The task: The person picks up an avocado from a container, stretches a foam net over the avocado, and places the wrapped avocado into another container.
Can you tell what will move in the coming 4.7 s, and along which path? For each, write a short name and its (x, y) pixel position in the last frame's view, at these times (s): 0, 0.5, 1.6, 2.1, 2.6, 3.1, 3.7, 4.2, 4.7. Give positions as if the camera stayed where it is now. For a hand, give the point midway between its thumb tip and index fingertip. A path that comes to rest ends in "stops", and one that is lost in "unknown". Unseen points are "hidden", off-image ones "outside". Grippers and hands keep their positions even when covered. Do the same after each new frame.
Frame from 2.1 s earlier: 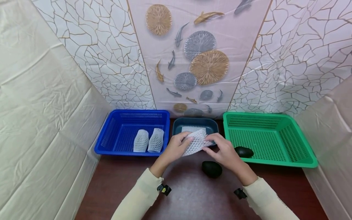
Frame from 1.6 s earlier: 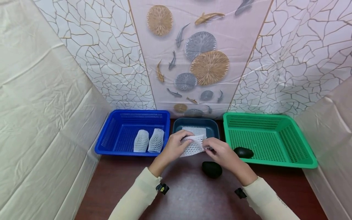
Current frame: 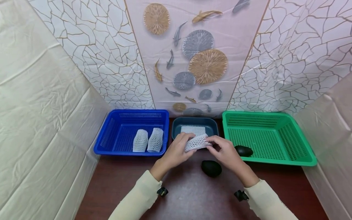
white foam net sleeve: (196, 143) (198, 146) (188, 144) (186, 144) (185, 144) (185, 144) (185, 144) (186, 143) (190, 143)
dark green avocado: (211, 168) (211, 168) (211, 168) (211, 168) (209, 168) (209, 169) (213, 160) (215, 150) (210, 145)
left hand: (199, 142) (204, 146) (188, 140) (185, 140) (184, 140) (184, 141) (184, 140) (185, 140) (189, 139)
right hand: (208, 144) (207, 146) (214, 151) (211, 160) (209, 164) (210, 167) (213, 159) (215, 148) (212, 144)

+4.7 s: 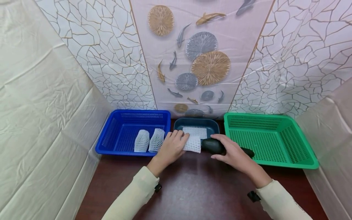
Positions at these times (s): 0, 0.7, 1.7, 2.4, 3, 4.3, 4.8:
white foam net sleeve: (191, 144) (196, 144) (198, 147) stops
dark green avocado: (212, 146) (210, 145) (209, 146) (206, 146) (205, 146) stops
left hand: (191, 140) (197, 141) (201, 144) (204, 144) (203, 145) (197, 145) (200, 146)
right hand: (214, 146) (210, 144) (210, 145) (208, 145) (206, 146) (212, 144) (210, 144)

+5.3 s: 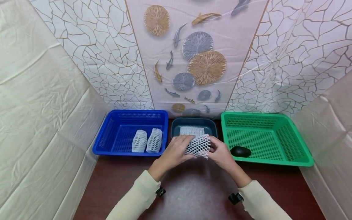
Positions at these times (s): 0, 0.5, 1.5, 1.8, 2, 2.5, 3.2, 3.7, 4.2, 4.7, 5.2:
white foam net sleeve: (198, 146) (196, 147) (172, 135) (159, 131) (149, 129) (131, 130) (126, 133) (127, 136) (128, 138) (129, 138) (125, 141)
dark green avocado: (199, 146) (196, 147) (172, 135) (158, 131) (148, 130) (130, 130) (125, 134) (126, 136) (128, 138) (129, 138) (125, 141)
left hand: (199, 146) (200, 146) (178, 133) (164, 129) (154, 129) (135, 129) (129, 134) (129, 135) (128, 136) (128, 135) (129, 132)
right hand: (205, 143) (201, 144) (211, 140) (206, 143) (200, 144) (186, 147) (169, 155) stops

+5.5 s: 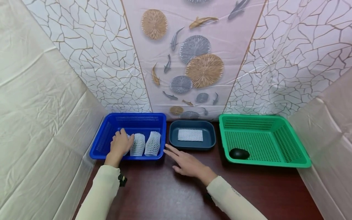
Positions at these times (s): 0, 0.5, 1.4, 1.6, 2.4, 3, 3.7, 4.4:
dark green avocado: (239, 154) (239, 154) (239, 154) (239, 154) (239, 154) (235, 152) (234, 147) (232, 146)
left hand: (131, 131) (149, 127) (182, 139) (186, 141) (189, 146) (189, 147) (187, 147) (186, 147)
right hand: (172, 158) (186, 155) (216, 147) (222, 144) (235, 143) (237, 148) (235, 146) (234, 144)

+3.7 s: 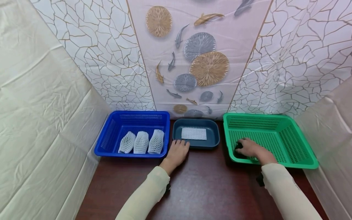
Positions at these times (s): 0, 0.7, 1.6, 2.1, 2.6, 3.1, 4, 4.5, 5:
dark green avocado: (239, 147) (237, 145) (238, 141) (238, 138) (232, 138) (223, 146) (210, 164) (207, 168) (207, 170)
right hand: (239, 145) (239, 144) (239, 139) (239, 135) (233, 136) (223, 142) (212, 161) (210, 165) (209, 167)

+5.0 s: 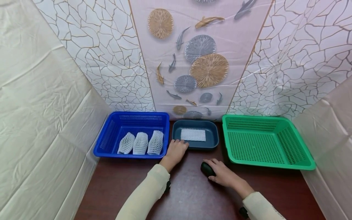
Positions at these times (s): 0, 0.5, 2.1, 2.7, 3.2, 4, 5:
right hand: (208, 168) (209, 167) (211, 167) (211, 165) (210, 167) (209, 159) (206, 135)

